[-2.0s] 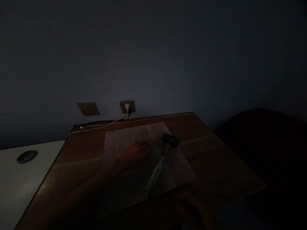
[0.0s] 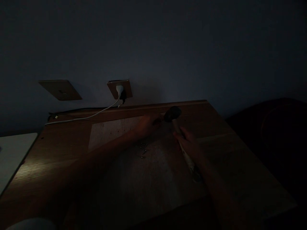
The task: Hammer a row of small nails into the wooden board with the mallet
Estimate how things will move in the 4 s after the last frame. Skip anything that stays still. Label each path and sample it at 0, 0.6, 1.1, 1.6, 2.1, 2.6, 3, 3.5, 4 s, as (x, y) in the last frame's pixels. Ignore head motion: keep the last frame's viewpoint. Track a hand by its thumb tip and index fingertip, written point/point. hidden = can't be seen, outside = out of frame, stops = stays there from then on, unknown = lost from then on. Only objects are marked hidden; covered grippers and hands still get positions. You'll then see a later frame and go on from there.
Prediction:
mallet with black head and pale handle: (182, 141) (182, 141) (181, 140) (184, 143) (182, 148) stops
left hand: (158, 125)/(163, 122) (158, 123)/(161, 122) (158, 124)/(161, 122) (158, 126)/(162, 124) (159, 126)/(163, 117) (160, 127)/(162, 116) (159, 126)/(163, 117) (160, 127)/(163, 115) (141, 146)/(141, 144)
right hand: (172, 133)/(174, 134) (172, 133)/(175, 135) (173, 133)/(175, 135) (172, 134)/(175, 134) (172, 137)/(173, 136) stops

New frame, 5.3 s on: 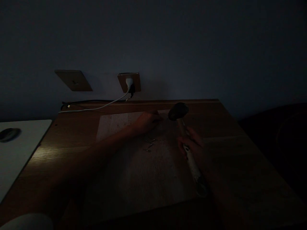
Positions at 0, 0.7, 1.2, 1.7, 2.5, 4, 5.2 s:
mallet with black head and pale handle: (187, 144) (175, 144) (176, 145) (176, 146) (177, 144) (165, 145) (168, 146)
small metal nail: hidden hidden hidden hidden hidden (150, 114) (151, 122)
left hand: (158, 122)/(163, 121) (156, 121)/(162, 113) (156, 122)/(162, 113) (154, 121)/(159, 114) (149, 124)/(153, 125) (152, 123)/(155, 113) (142, 144)/(147, 145)
right hand: (177, 136)/(178, 130) (166, 139)/(165, 140) (166, 139)/(165, 140) (166, 140)/(166, 139) (168, 138)/(168, 140) (156, 139)/(155, 138) (159, 139)/(157, 136)

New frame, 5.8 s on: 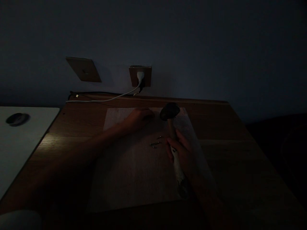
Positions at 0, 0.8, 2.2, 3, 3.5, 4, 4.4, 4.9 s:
mallet with black head and pale handle: (175, 145) (167, 145) (175, 140) (177, 142) stops
left hand: (150, 118)/(153, 119) (149, 119)/(154, 110) (155, 127)/(160, 122) (149, 122)/(156, 122) (140, 117)/(144, 118) (138, 118)/(141, 119) (140, 119)/(142, 121) (140, 118)/(141, 120)
right hand: (166, 137)/(164, 138) (158, 139)/(156, 140) (168, 136)/(168, 138) (171, 135)/(171, 136) (172, 135)/(170, 133) (171, 136)/(169, 137) (170, 136)/(169, 135) (170, 136)/(169, 138)

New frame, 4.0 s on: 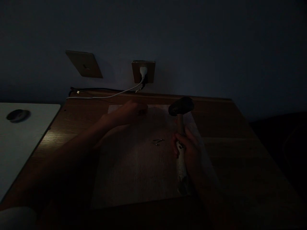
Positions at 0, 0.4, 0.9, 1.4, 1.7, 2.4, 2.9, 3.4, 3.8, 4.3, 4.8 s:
mallet with black head and pale handle: (181, 140) (181, 140) (180, 140) (175, 141) (163, 144) (164, 142) (185, 145) (179, 148) (182, 148) (182, 147) (189, 153)
small metal nail: hidden hidden hidden hidden hidden hidden hidden hidden hidden (142, 113) (151, 115)
left hand: (140, 115)/(144, 116) (142, 116)/(145, 118) (143, 115)/(144, 117) (146, 116)/(149, 116) (146, 118)/(150, 108) (143, 116)/(149, 108) (150, 143)/(155, 144) (155, 144)/(154, 144) (150, 144)/(148, 148) (136, 116)/(141, 114) (144, 118)/(151, 116)
right hand: (175, 133)/(173, 134) (175, 133)/(173, 132) (175, 133)/(173, 136) (166, 135)/(164, 134) (153, 136)/(153, 138) (156, 132)/(156, 133) (167, 127)/(172, 134) (163, 132)/(167, 138) (163, 131)/(167, 137) (164, 131)/(167, 136) (173, 135)/(173, 138)

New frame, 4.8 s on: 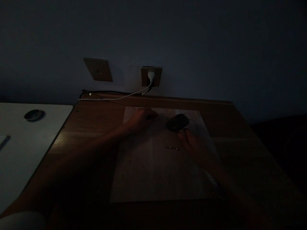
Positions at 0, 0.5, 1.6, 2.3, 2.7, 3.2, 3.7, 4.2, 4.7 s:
mallet with black head and pale handle: (195, 151) (195, 150) (206, 148) (196, 144) (186, 137) (180, 131) (179, 130) (178, 133) (186, 132)
small metal nail: hidden (177, 149) hidden (151, 114) (150, 115) (149, 111) (149, 110) (149, 114) (150, 117)
small metal nail: hidden (170, 152) (170, 152) (170, 152) (170, 152) (170, 152) (170, 152) (170, 152) (158, 136)
left hand: (152, 119)/(157, 117) (152, 119)/(158, 113) (179, 150)/(176, 154) (148, 118)/(151, 117) (146, 118)/(149, 118) (148, 119)/(152, 109) (148, 119)/(151, 110) (148, 120)/(152, 108) (160, 143)/(163, 142)
right hand: (179, 134)/(179, 137) (176, 132)/(177, 136) (187, 131)/(189, 137) (178, 129)/(179, 134) (169, 124)/(172, 131) (162, 120)/(164, 125) (161, 120)/(164, 125) (160, 123)/(161, 126) (167, 121)/(169, 126)

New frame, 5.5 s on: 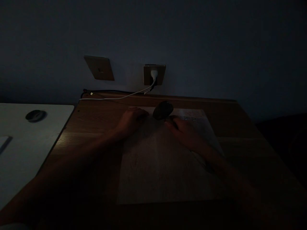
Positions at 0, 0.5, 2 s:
mallet with black head and pale handle: (181, 133) (173, 132) (184, 157)
left hand: (143, 117)/(148, 116) (142, 119)/(147, 109) (123, 161)/(135, 145)
right hand: (166, 122)/(168, 128) (157, 121)/(157, 124) (207, 167)/(200, 157)

